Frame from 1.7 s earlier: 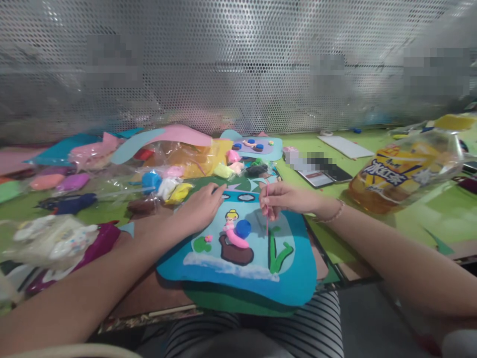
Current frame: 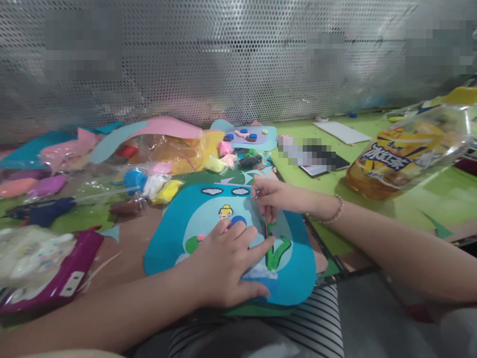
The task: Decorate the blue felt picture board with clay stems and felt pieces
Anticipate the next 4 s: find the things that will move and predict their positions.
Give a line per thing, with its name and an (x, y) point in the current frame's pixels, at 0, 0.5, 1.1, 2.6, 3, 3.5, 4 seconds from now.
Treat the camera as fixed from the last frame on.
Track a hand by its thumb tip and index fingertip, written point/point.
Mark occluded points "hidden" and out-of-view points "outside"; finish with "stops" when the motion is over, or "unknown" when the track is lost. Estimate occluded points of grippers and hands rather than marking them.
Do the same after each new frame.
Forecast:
pink clay sculpting tool: (265, 219) (265, 220) (265, 221) (267, 220) (267, 220) (266, 220) (268, 204)
left hand: (271, 299)/(274, 241) (272, 296)/(275, 241) (272, 297)/(274, 241) (272, 300)/(275, 242) (272, 300)/(275, 242) (273, 299)/(276, 242) (271, 287)/(268, 233)
right hand: (254, 206)/(254, 198) (256, 205)/(254, 200) (255, 206)/(257, 203) (257, 208)/(259, 207) (257, 209)/(258, 208) (256, 209)/(258, 208) (256, 187)/(259, 188)

